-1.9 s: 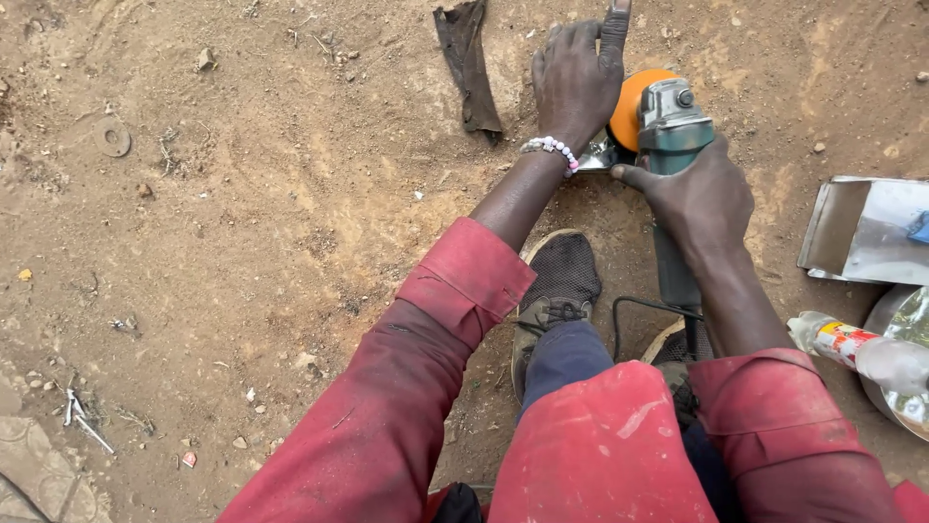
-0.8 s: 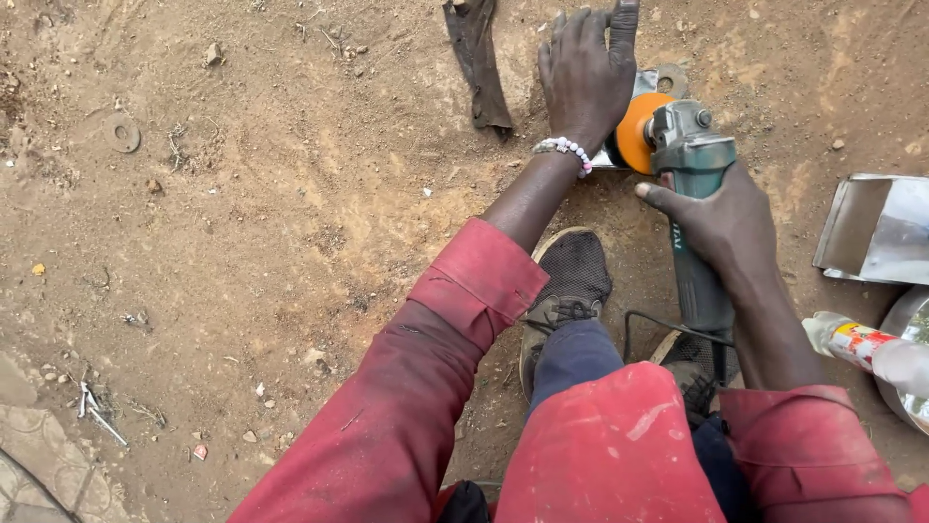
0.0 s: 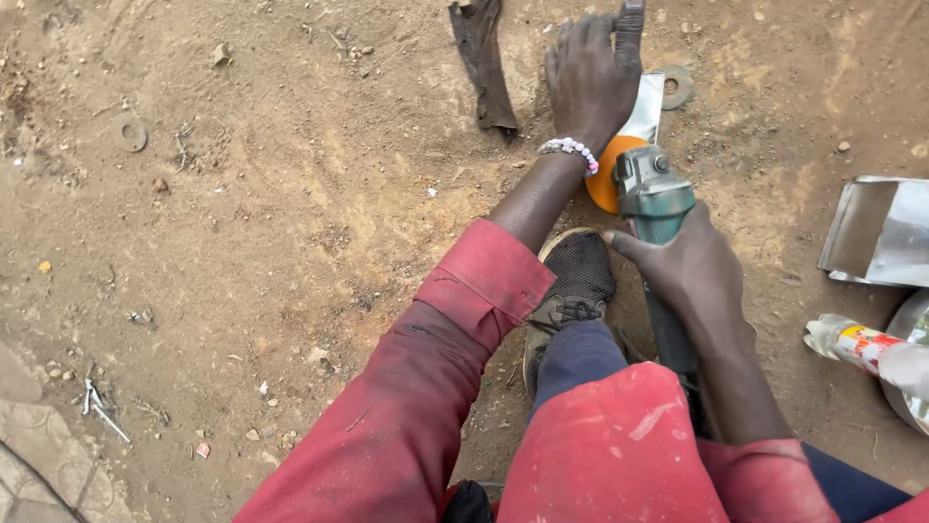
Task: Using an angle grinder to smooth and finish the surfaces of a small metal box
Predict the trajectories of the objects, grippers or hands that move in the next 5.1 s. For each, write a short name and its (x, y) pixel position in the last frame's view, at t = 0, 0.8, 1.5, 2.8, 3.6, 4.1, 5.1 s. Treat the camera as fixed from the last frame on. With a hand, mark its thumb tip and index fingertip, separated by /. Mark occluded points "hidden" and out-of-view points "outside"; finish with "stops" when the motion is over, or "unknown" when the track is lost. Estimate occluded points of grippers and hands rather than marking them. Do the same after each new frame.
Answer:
teal angle grinder with orange disc: (660, 232) (669, 215) (665, 245) (702, 186) (657, 238) (673, 252) (687, 254)
left hand: (635, 30)/(621, 23) (631, 32)/(617, 22) (629, 32)/(613, 24) (626, 37)/(604, 23) (614, 31)/(602, 30) (618, 33)/(601, 25) (642, 68)/(631, 59)
right hand: (610, 233)/(674, 217) (616, 212)/(682, 192) (615, 239)/(666, 219) (663, 172)/(681, 158) (612, 228)/(645, 210) (636, 241)/(654, 237) (659, 246)/(670, 238)

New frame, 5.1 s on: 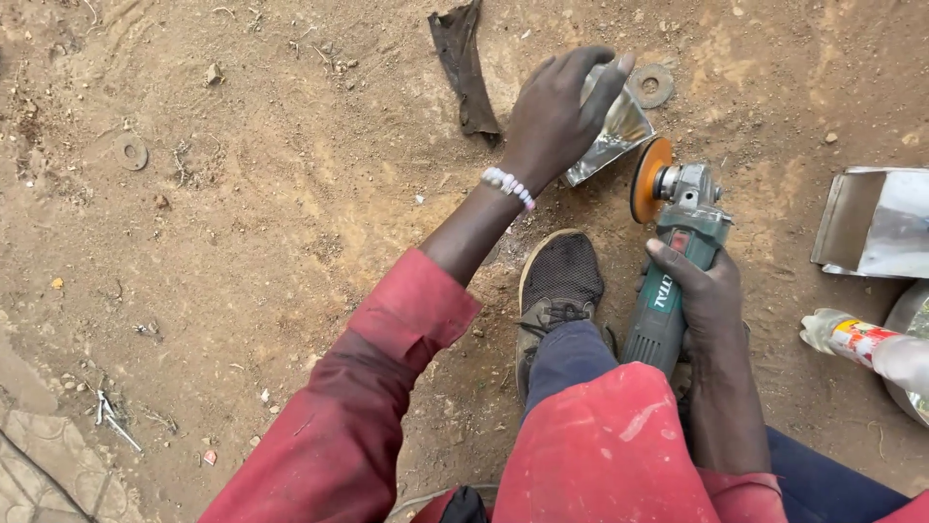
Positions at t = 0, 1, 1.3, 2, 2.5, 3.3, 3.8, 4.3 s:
teal angle grinder with orange disc: (681, 253) (634, 251) (682, 222) (670, 237) (612, 266) (639, 252) (634, 250) (681, 227)
left hand: (623, 70)/(616, 61) (624, 52)/(611, 63) (630, 44)/(615, 62) (628, 40)/(612, 55) (640, 47)/(618, 58) (628, 59)/(615, 67) stops
right hand: (651, 245)/(664, 237) (591, 241)/(625, 231) (636, 204)/(670, 194) (619, 228)/(676, 221) (561, 265)/(624, 239) (585, 248)/(626, 224) (581, 251)/(641, 228) (627, 226)/(682, 198)

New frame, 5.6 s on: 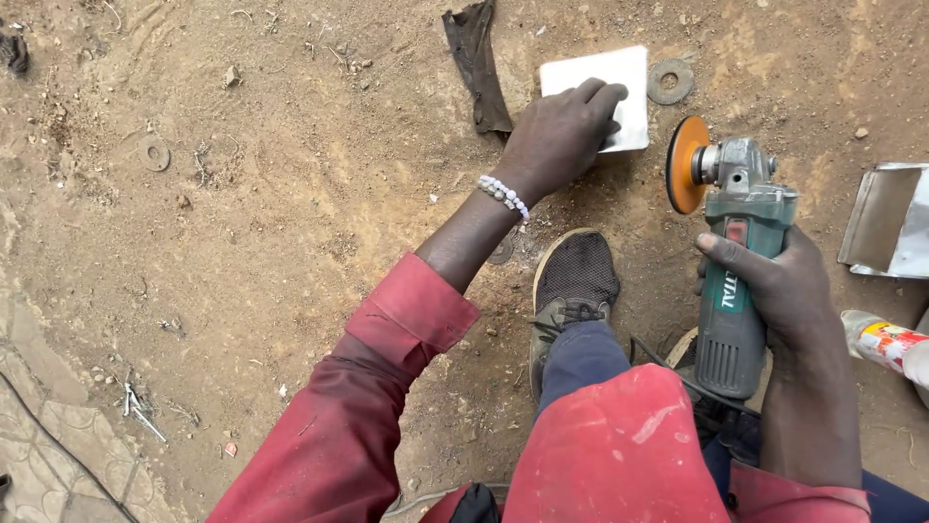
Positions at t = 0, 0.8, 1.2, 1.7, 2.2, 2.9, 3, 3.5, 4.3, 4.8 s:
teal angle grinder with orange disc: (742, 247) (756, 245) (760, 248) (734, 255) (703, 235) (723, 190) (709, 199) (642, 237) (729, 177) (631, 246)
small shiny metal box: (594, 99) (595, 98) (586, 84) (591, 94) (595, 93) (595, 85) stops
large flat metal washer: (669, 81) (669, 81) (669, 81) (690, 3) stops
left hand: (612, 123)/(619, 99) (693, 110)/(657, 115) (657, 56)/(634, 75) (677, 5)/(668, 8) outside/(692, 5) (731, 17)/outside (716, 29)/outside (741, 14)/outside (725, 29)/outside (741, 19)/outside
right hand: (704, 241)/(721, 232) (726, 242)/(743, 226) (726, 248)/(736, 236) (696, 252)/(722, 229) (656, 225)/(688, 205) (666, 191)/(710, 160) (653, 206)/(690, 168) (596, 238)/(641, 199) (670, 180)/(714, 145) (590, 245)/(629, 215)

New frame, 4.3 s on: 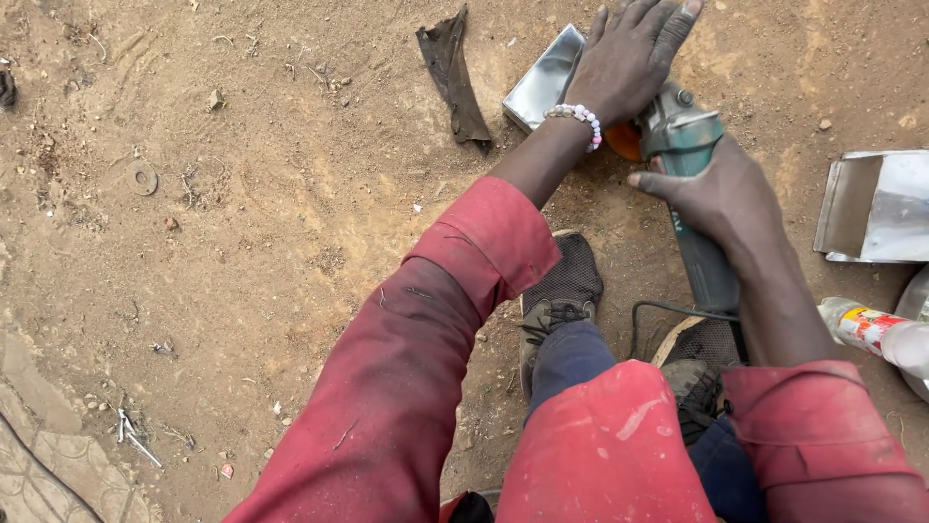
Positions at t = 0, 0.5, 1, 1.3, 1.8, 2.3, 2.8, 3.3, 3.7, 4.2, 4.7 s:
teal angle grinder with orange disc: (688, 174) (600, 245) (646, 223) (618, 238) (640, 221) (665, 200) (575, 264) (637, 260) (685, 253) (672, 252) (647, 256)
small shiny metal box: (560, 87) (557, 85) (558, 87) (559, 88) (560, 87) (558, 88) (554, 87) (565, 95) (554, 115) (548, 146) (546, 142)
left hand: (677, 34)/(681, 0) (688, 24)/(679, 5) (687, 25)/(681, 6) (679, 31)/(674, 7) (678, 34)/outside (681, 25)/outside (683, 21)/(673, 8) (573, 114)/(617, 86) (592, 95)/(587, 83) (619, 32)/(605, 52) (664, 33)/(644, 57)
right hand: (631, 179)/(673, 145) (559, 245)/(597, 216) (596, 217)/(626, 199) (570, 232)/(603, 208) (591, 224)/(625, 189) (614, 196)/(644, 176) (533, 270)/(567, 239) (595, 263)/(616, 242) (643, 246)/(665, 235) (634, 245)/(654, 235) (607, 257)/(636, 229)

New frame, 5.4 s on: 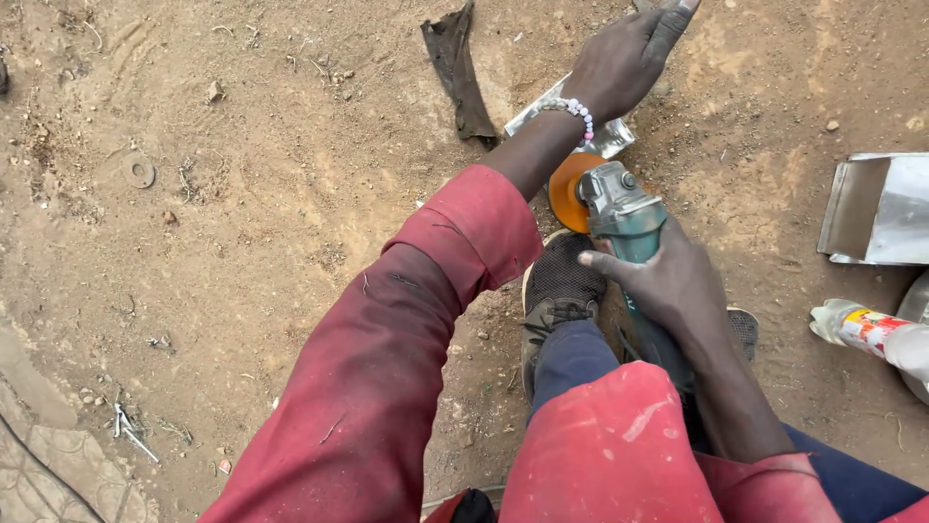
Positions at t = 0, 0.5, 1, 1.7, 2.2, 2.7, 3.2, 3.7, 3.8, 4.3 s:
teal angle grinder with orange disc: (639, 254) (648, 207) (682, 180) (640, 222) (608, 247) (660, 218) (618, 239) (645, 243) (614, 255) (654, 236)
left hand: (673, 26)/(669, 9) (683, 29)/(679, 12) (695, 17)/(682, 17) (696, 13)/(677, 19) (692, 13)/(673, 21) (685, 18)/(672, 21) (689, 15)/(673, 28) (685, 16)/(671, 23) (686, 12)/(675, 12) (685, 13)/(674, 22)
right hand: (587, 257)/(634, 225) (595, 227)/(662, 180) (621, 202)/(665, 154) (586, 232)/(646, 192) (556, 254)/(612, 213) (603, 225)/(653, 191) (565, 243)/(602, 204) (590, 246)/(617, 209) (564, 261)/(606, 227) (598, 238)/(645, 209)

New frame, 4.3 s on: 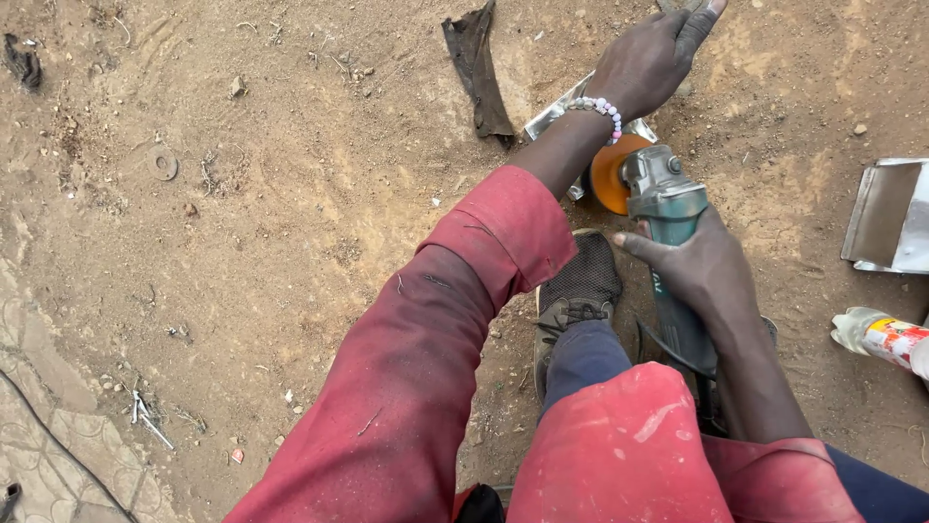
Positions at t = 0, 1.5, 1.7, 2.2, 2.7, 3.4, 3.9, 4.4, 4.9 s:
teal angle grinder with orange disc: (674, 240) (671, 240) (627, 256) (657, 240) (719, 255) (740, 246) (689, 255) (671, 245) (646, 238)
small shiny metal box: (589, 128) (589, 129) (588, 129) (588, 131) (588, 147) (583, 67) (550, 112) (545, 106) (551, 103)
left hand: (713, 15)/(700, 24) (713, 13)/(690, 35) (709, 15)/(688, 31) (705, 21)/(688, 41) (667, 58)/(642, 48) (555, 44)/(546, 44) (511, 143)/(504, 129) (521, 149)/(511, 145) (531, 163)/(521, 148)
right hand: (617, 240)/(665, 212) (615, 238)/(660, 207) (577, 258)/(616, 223) (603, 239)/(638, 212) (685, 237)/(705, 235) (708, 234)/(718, 225) (645, 255)/(672, 230) (616, 239)/(664, 234) (584, 220)/(658, 213)

